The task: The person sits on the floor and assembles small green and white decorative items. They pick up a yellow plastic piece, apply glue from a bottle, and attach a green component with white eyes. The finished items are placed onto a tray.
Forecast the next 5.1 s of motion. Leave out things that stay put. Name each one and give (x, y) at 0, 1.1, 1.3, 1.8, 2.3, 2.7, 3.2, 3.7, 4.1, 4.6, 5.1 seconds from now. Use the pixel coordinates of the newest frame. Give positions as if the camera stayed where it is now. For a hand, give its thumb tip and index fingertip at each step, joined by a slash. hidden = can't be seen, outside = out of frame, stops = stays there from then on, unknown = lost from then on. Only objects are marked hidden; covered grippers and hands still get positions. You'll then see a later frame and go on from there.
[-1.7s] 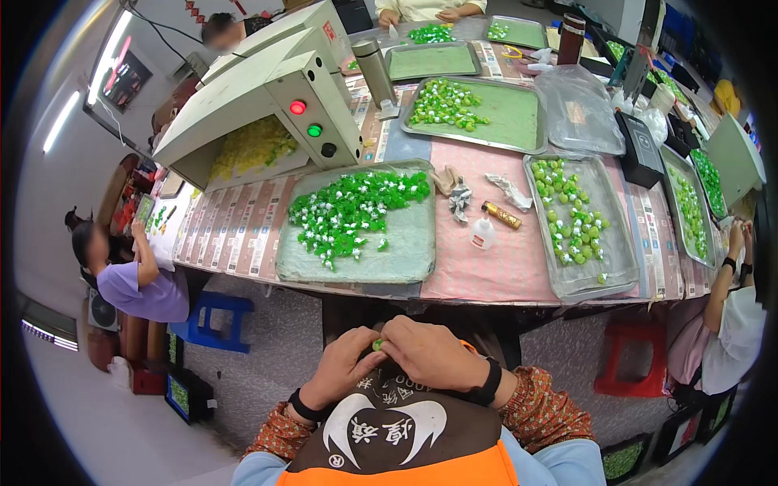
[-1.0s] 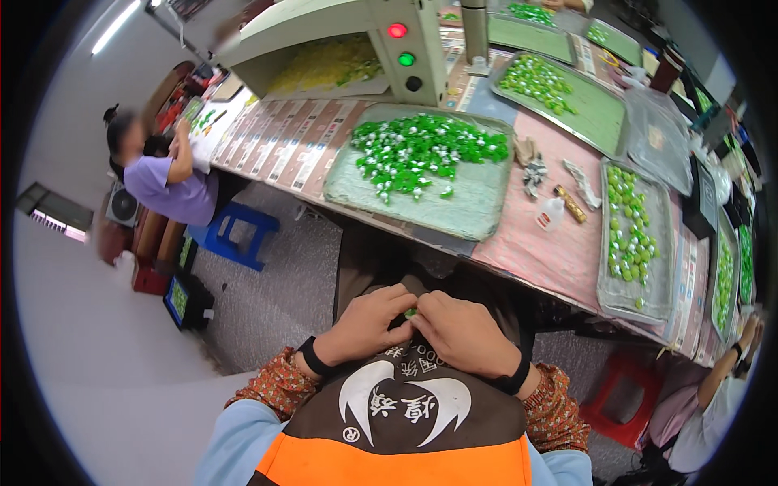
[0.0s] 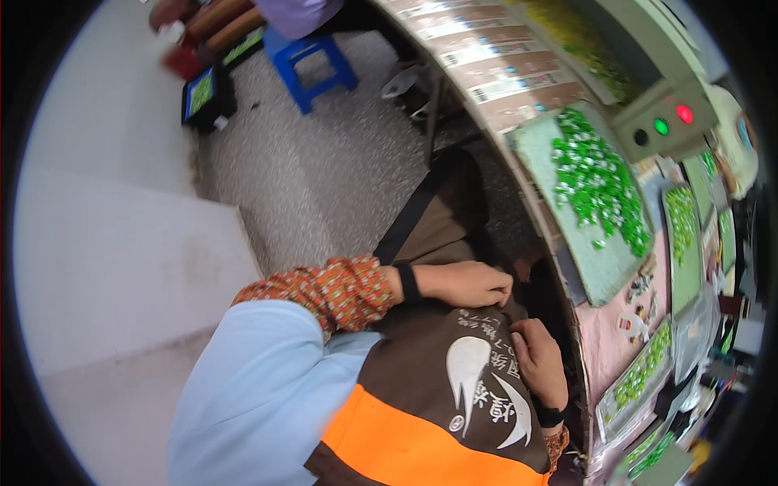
small green and yellow toy: hidden (476, 264) (470, 257) (463, 253) (464, 253) (461, 251) (503, 251) (560, 250) hidden hidden hidden
small clear plastic bag: hidden hidden hidden hidden hidden hidden hidden (586, 273) (596, 217) (615, 242) (604, 239)
left hand: (503, 300)/(499, 300) (485, 271)/(474, 270) (478, 265)/(467, 265) (473, 263)/(462, 259) (475, 262)/(461, 257) (471, 259)/(458, 253) (467, 255)/(466, 251) (571, 276)/(564, 260) (572, 159)/(563, 173) (635, 224)/(632, 245) (649, 200)/(650, 213)
right hand: (516, 336)/(517, 331) (508, 338)/(512, 336) (518, 357)/(520, 354) (524, 349)/(529, 326) (496, 331)/(497, 328) (505, 334)/(499, 334) (536, 343)/(539, 342) (620, 252)/(598, 250) (629, 245)/(614, 253) (619, 227)/(617, 233) (616, 216)/(612, 226)

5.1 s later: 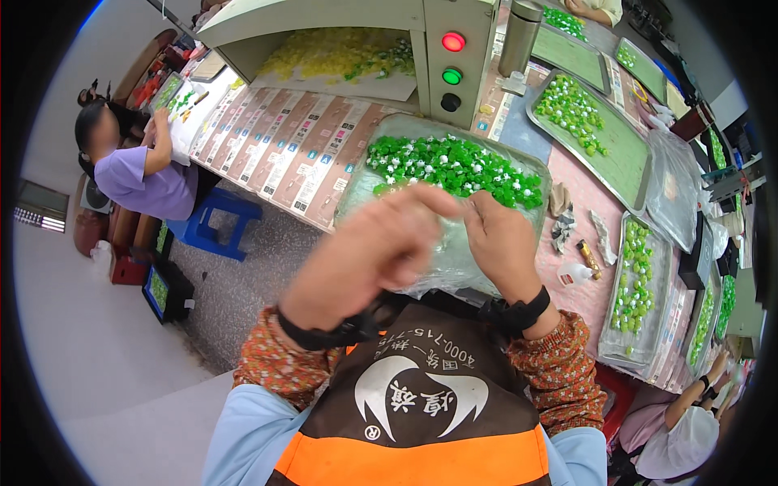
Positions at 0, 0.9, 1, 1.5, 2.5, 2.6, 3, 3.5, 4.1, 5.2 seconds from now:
small clear plastic bag: (447, 261) (409, 209) (407, 209) (417, 212) (456, 193) (462, 179) (512, 78) hidden hidden hidden
left hand: (426, 224)/(451, 222) (403, 219)/(412, 197) (395, 218)/(404, 195) (412, 248)/(426, 198) (425, 188)/(442, 186) (418, 185)/(435, 187) (375, 191)/(390, 190) (336, 212)/(352, 211) (369, 159)/(379, 154) (380, 62)/(377, 50)
right hand: (472, 207)/(479, 214) (449, 246)/(430, 193) (448, 243)/(431, 194) (436, 229)/(435, 215) (477, 197)/(471, 183) (497, 175)/(490, 164) (531, 87)/(532, 81) (482, 62)/(476, 69) (511, 70)/(511, 66) (580, 306)/(599, 295)

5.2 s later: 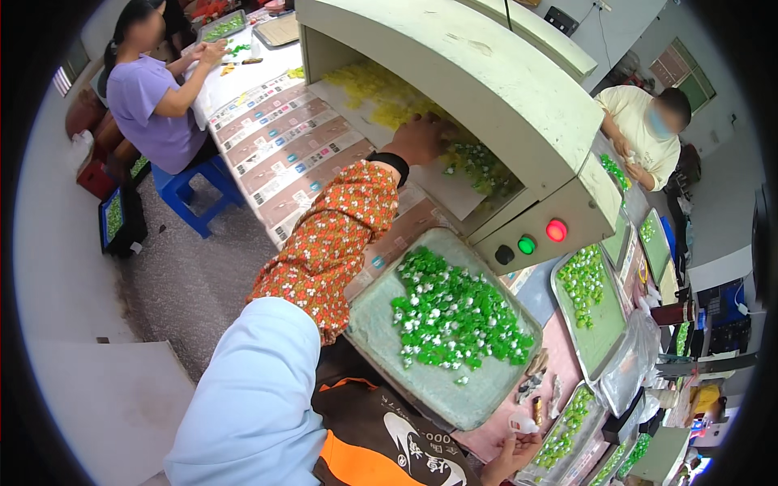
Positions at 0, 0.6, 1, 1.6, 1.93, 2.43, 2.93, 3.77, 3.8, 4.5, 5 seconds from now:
left hand: (447, 146)/(449, 130) (445, 136)/(452, 123) (413, 87)/(415, 77) (335, 80)/(341, 73) (269, 98)/(271, 87) (219, 150)/(213, 138) (184, 167)/(188, 159) (119, 129)/(121, 119) (120, 127)/(122, 118) (165, 157)/(168, 150) (170, 170)/(172, 163)
right hand: (512, 436)/(530, 431) (512, 437)/(526, 432) (511, 439)/(531, 431) (406, 439)/(400, 430) (333, 448)/(323, 435) (408, 471)/(401, 459) (259, 451)/(251, 436) (217, 432)/(200, 414) (213, 432)/(194, 412) (237, 459)/(221, 450) (231, 442)/(225, 428)

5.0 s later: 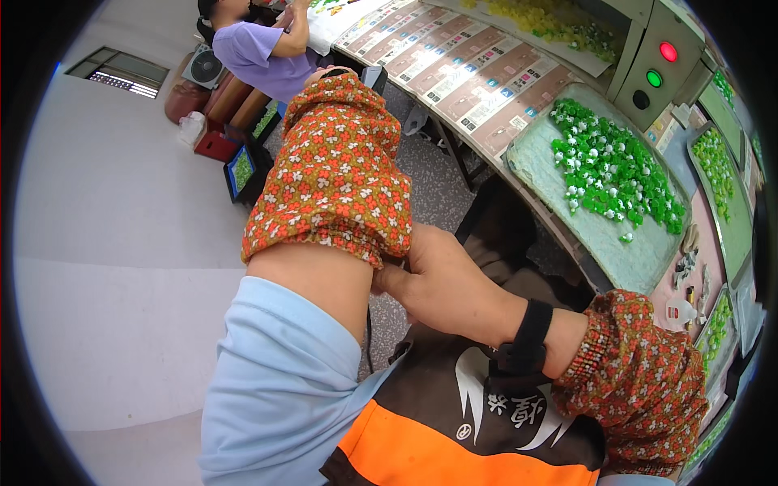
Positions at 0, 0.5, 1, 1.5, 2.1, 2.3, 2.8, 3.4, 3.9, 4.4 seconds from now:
left hand: (307, 85)/(308, 79) (297, 62)/(298, 58) (397, 21)/(404, 23) outside (512, 36)/(522, 38) (531, 21)/(542, 22) (549, 16)/(546, 7) outside (500, 1)/outside (514, 10)/(521, 5)
right hand: (371, 267)/(367, 258) (373, 348)/(388, 327) (367, 383)/(387, 368) (465, 315)/(470, 305) (658, 357)/(647, 353) (664, 366)/(657, 359) (654, 378)/(648, 376) (666, 351)/(676, 342) (657, 313)/(673, 306) (665, 297)/(681, 293)

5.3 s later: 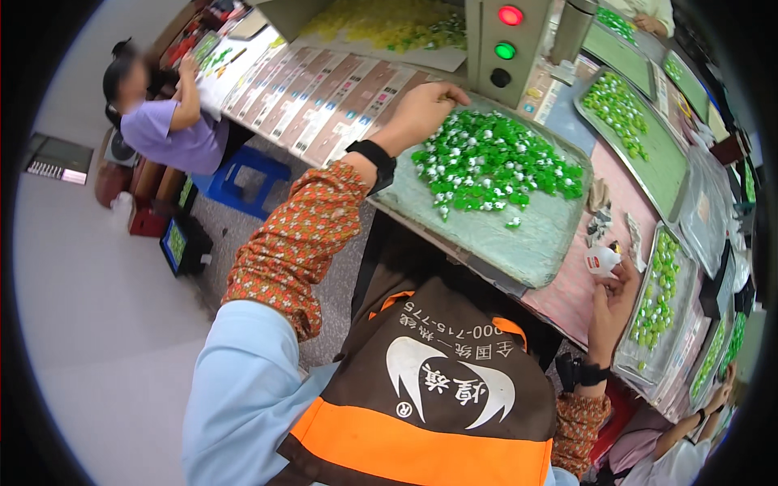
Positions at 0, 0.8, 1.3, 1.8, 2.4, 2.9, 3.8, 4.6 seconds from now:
left hand: (450, 103)/(461, 102) (368, 2)/outside (204, 24)/(200, 12) unknown
right hand: (601, 284)/(621, 257) (338, 375)/(330, 368) (268, 370)/(262, 361) (280, 386)/(283, 384) (284, 379)/(284, 376) (324, 325)/(332, 320) (393, 276)/(397, 264) (390, 261)/(380, 238)

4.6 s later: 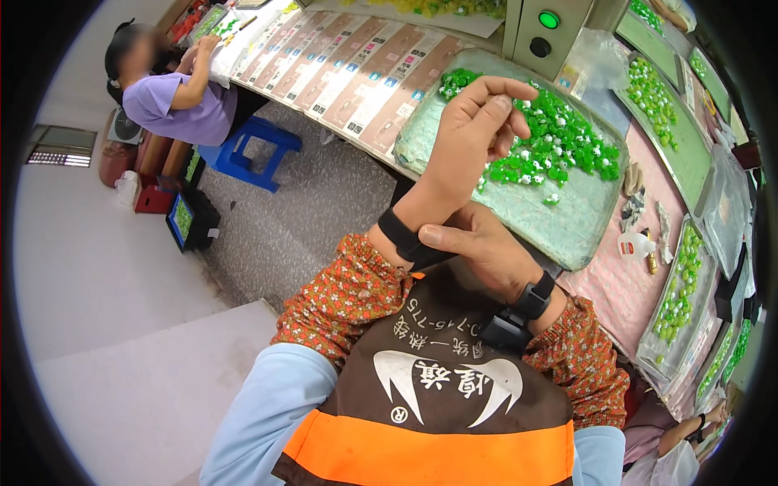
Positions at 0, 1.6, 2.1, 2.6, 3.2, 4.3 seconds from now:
white glue bottle: (635, 245) (636, 245) (648, 263) (601, 254) (602, 251) (599, 303)
yellow plastic shell piece: hidden (578, 218) (571, 223) (559, 264) (558, 252) (531, 245)
yellow plastic shell piece: hidden hidden (569, 235) (557, 225) stops
left hand: (505, 99)/(530, 98) (574, 219)/(581, 215) (572, 228)/(573, 228) (551, 270)/(556, 250) (550, 263)/(564, 237) (519, 249)/(537, 235)
right hand: (425, 233)/(410, 208) (621, 260)/(642, 241) (624, 267)/(636, 254) (562, 256)/(576, 245) (565, 248)/(579, 242) (558, 317)/(589, 290)

